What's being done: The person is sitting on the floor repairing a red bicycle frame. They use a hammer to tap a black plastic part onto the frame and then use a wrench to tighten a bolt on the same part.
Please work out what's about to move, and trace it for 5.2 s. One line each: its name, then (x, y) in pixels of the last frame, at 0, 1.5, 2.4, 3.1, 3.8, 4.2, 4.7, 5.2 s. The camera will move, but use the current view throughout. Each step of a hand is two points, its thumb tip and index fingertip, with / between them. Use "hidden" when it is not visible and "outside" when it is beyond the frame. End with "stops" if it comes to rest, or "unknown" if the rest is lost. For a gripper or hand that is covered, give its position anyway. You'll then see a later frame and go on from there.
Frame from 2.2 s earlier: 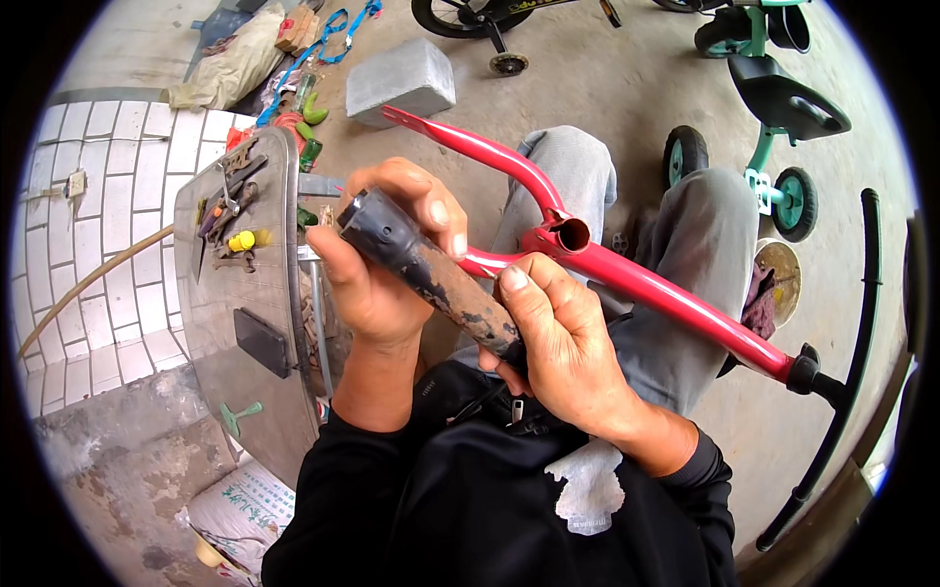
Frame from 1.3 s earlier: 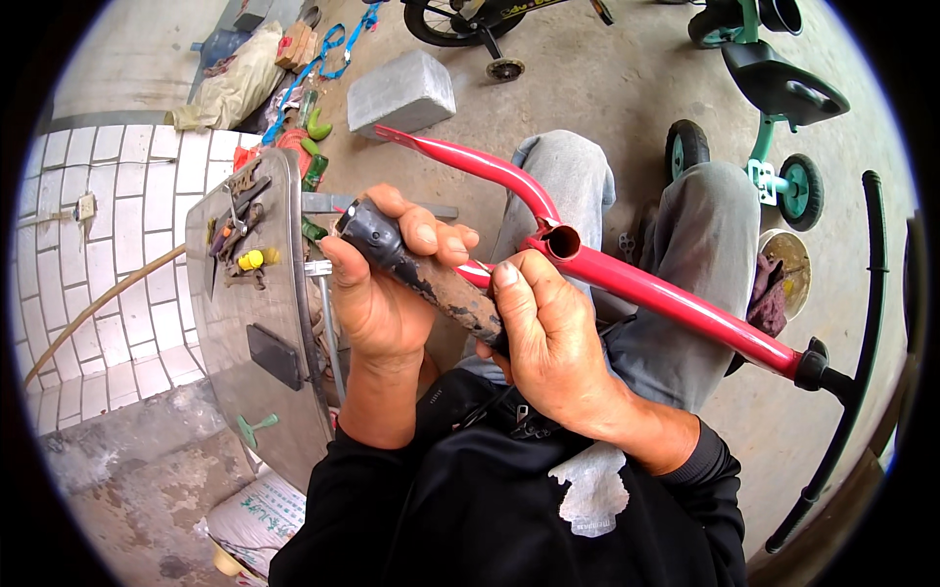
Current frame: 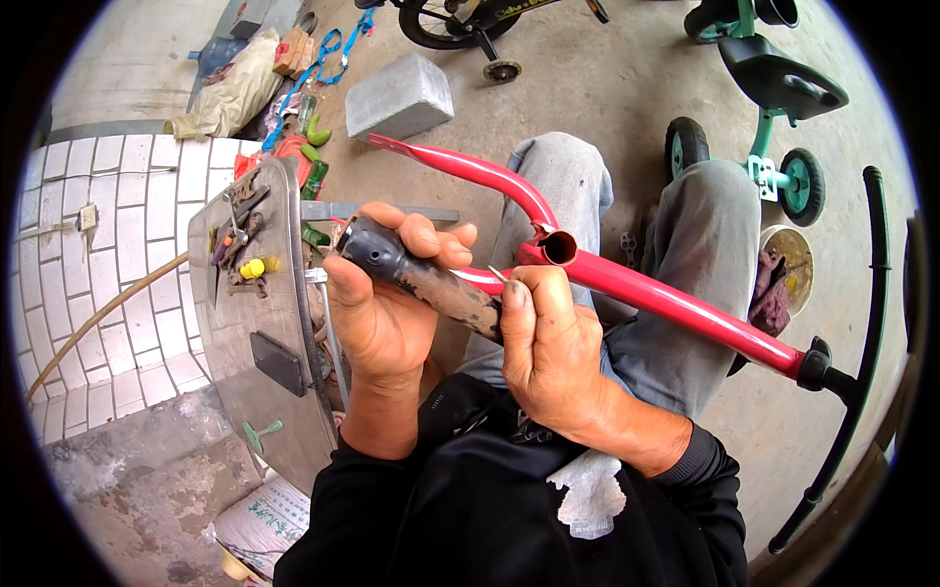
rusty black tube with plastic collar: (423, 279) (452, 308) (466, 305) (469, 306) (486, 311) (464, 301) (468, 282) (469, 302)
brass bolt with washer: (498, 274) (466, 272) (497, 285) (512, 269) (526, 285) (510, 259) (484, 202) (460, 228)
left hand: (297, 279)/(388, 214) (405, 291)/(456, 244) (468, 312)/(478, 281) (444, 266)/(491, 260) (469, 280)/(514, 276) (435, 271)/(479, 248) (335, 216)/(472, 212) (381, 215)/(444, 249)
right hand: (501, 288)/(511, 290) (486, 288)/(494, 272) (494, 300)/(528, 311) (508, 299)/(534, 242) (533, 290)/(567, 304) (516, 306)/(536, 276) (487, 339)/(474, 311) (483, 349)/(488, 304)

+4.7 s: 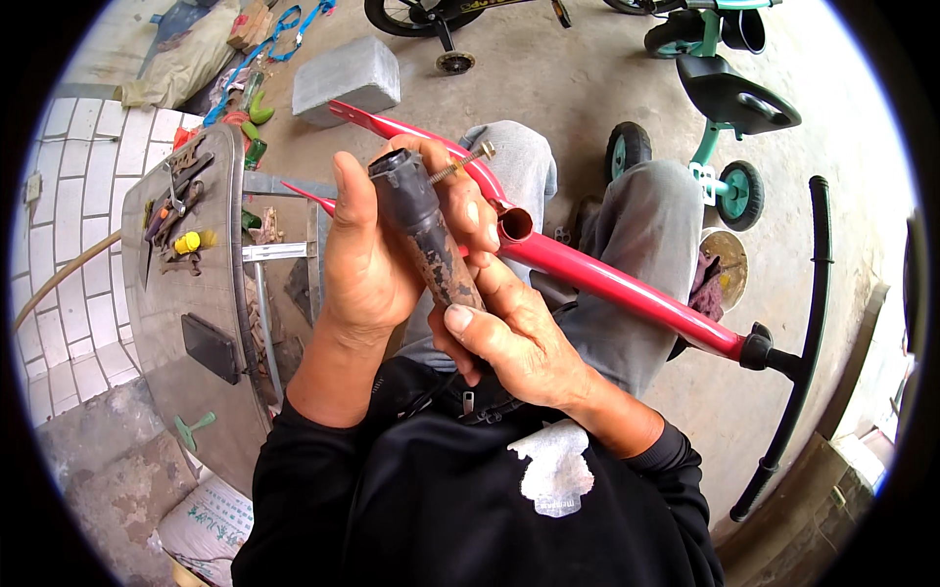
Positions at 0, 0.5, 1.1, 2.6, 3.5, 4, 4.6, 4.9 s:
rusty black tube with plastic collar: (432, 247) (429, 269) (435, 261) (446, 269) (455, 263) (475, 269) (465, 265) (476, 269)
brass bolt with washer: (461, 163) (432, 189) (437, 187) (500, 217) (514, 244) (526, 255) (527, 251) (531, 261)
left hand: (305, 164)/(444, 174) (354, 166)/(409, 211) (342, 163)/(413, 201) (392, 223)/(473, 273) (433, 257)/(481, 244) (463, 260)/(502, 250) (450, 252)/(484, 254) (463, 256)/(496, 263)
right hand: (447, 308)/(429, 283) (436, 323)/(442, 277) (450, 306)/(459, 259) (508, 265)/(537, 209) (547, 248)/(522, 276) (518, 268)/(543, 243) (531, 270)/(551, 234) (533, 273)/(544, 253)

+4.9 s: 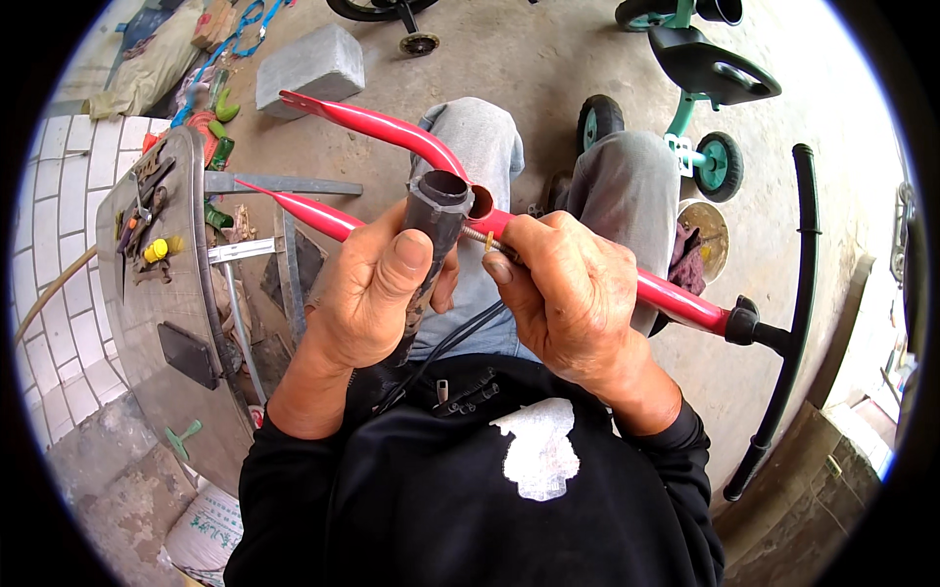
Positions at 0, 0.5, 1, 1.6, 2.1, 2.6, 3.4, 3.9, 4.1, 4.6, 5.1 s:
rusty black tube with plastic collar: (430, 255) (432, 249) (432, 269) (437, 255) (438, 264) (439, 240) (445, 250) (442, 218) (445, 222) (458, 201) (446, 245)
brass bolt with washer: (489, 242) (490, 233) (490, 237) (497, 239) (496, 240) (495, 236) (499, 251) (506, 212) (507, 206) (515, 193) (518, 223)
left hand: (409, 242)/(454, 246) (416, 239)/(449, 258) (412, 219)/(473, 238) (424, 236)/(451, 260) (420, 236)/(477, 233) (435, 255)/(447, 253) (457, 275)/(453, 236) (438, 190)/(484, 221) (451, 186)/(488, 217) (471, 191)/(478, 206) (450, 196)/(487, 244)
right hand: (493, 255)/(502, 233) (530, 227)/(493, 273) (497, 248)/(511, 225) (526, 235)/(514, 259) (489, 260)/(508, 236) (533, 237)/(510, 282) (537, 222)/(515, 305) (505, 227)/(518, 205) (514, 210)/(518, 209) (531, 177)/(517, 234) (513, 232)/(527, 226)

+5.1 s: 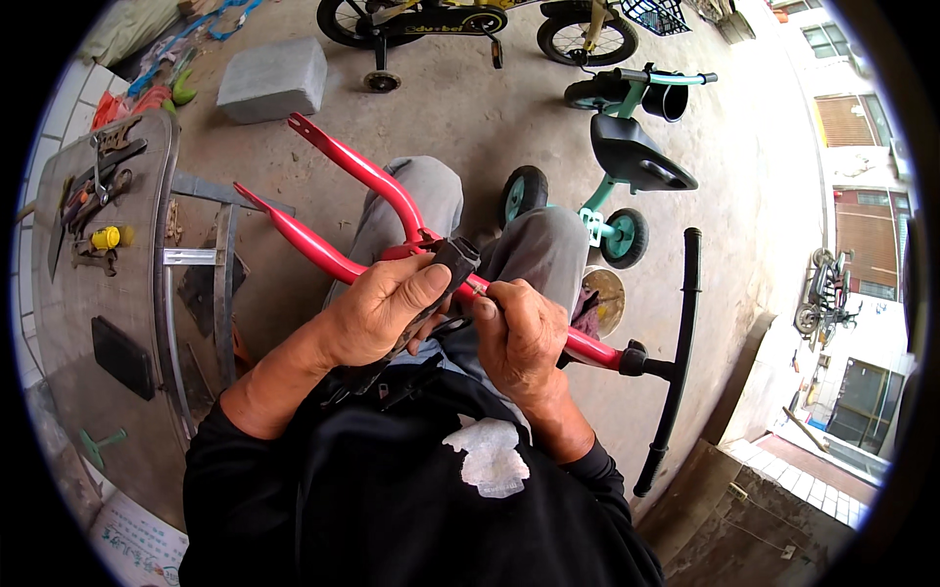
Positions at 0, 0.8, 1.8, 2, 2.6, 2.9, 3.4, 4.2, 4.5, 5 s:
rusty black tube with plastic collar: (426, 301) (407, 314) (394, 324) (398, 326) (430, 299) (418, 298) (432, 303) (416, 303) (422, 302) (414, 306)
left hand: (443, 268)/(451, 303) (421, 264)/(443, 309) (418, 300)/(429, 313) (430, 317)/(432, 321) (447, 319)/(451, 281) (452, 321)/(463, 295) (448, 328)/(446, 287) (449, 327)/(443, 315) (443, 325)/(446, 291) (443, 330)/(457, 306)
right hand: (473, 296)/(487, 294) (467, 300)/(475, 289) (463, 291)/(478, 278) (466, 290)/(480, 282) (500, 274)/(481, 307) (467, 289)/(484, 272) (501, 277)/(477, 322) (475, 289)/(483, 291) (501, 278)/(474, 322) (481, 292)/(484, 289)

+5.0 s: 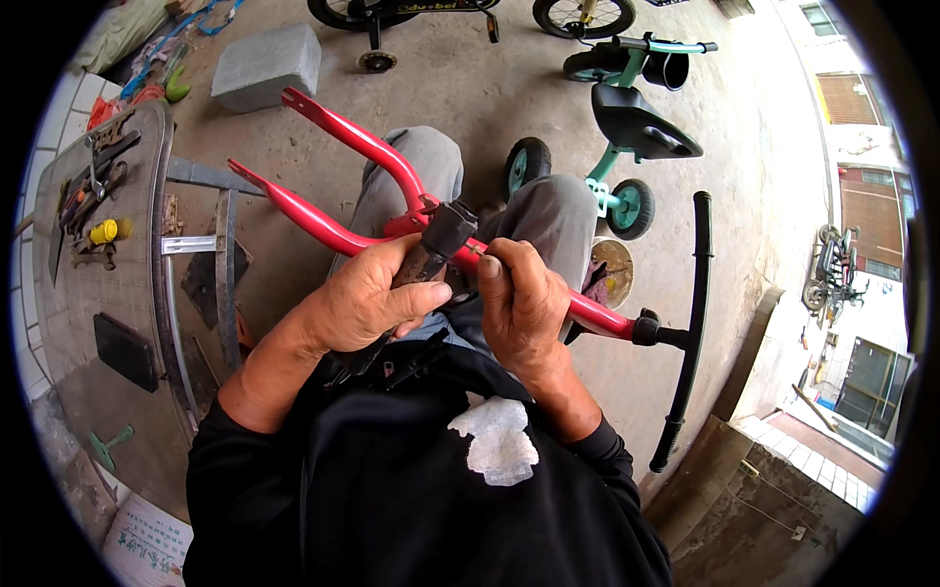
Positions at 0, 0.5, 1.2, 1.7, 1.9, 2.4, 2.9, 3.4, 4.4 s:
left hand: (447, 295)/(461, 271) (448, 295)/(459, 257) (453, 293)/(457, 256) (451, 291)/(465, 268) (459, 298)/(470, 272) (448, 290)/(463, 258) (454, 296)/(464, 261) (452, 289)/(436, 283) (449, 287)/(465, 257)
right hand: (485, 254)/(489, 250) (492, 250)/(477, 262) (502, 245)/(482, 297) (470, 260)/(485, 239) (472, 260)/(487, 256) (478, 257)/(488, 244) (492, 243)/(478, 279) (470, 260)/(482, 239) (470, 254)/(481, 238)

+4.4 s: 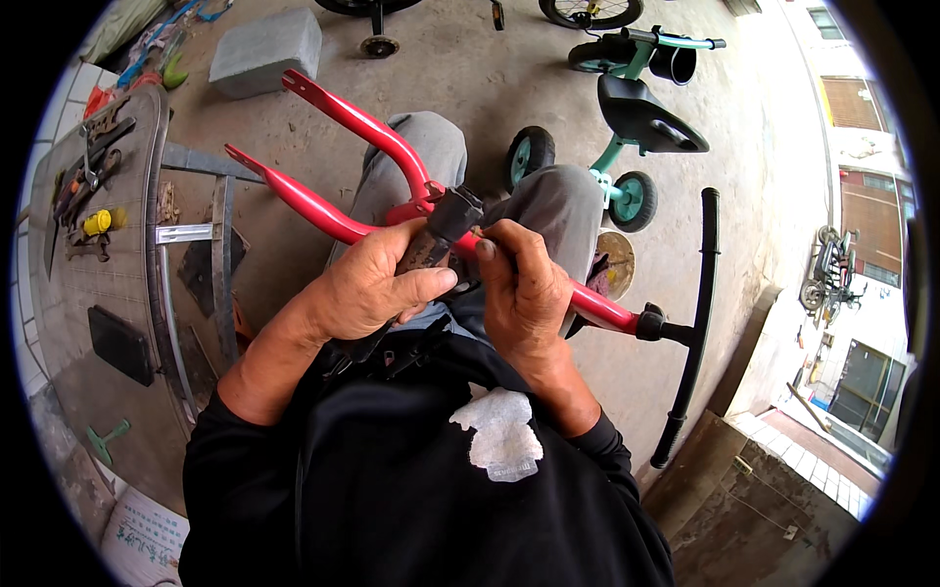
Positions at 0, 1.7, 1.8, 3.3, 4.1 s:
left hand: (455, 279)/(471, 247) (456, 284)/(474, 240) (457, 285)/(474, 240) (456, 278)/(449, 267) (453, 277)/(451, 264)

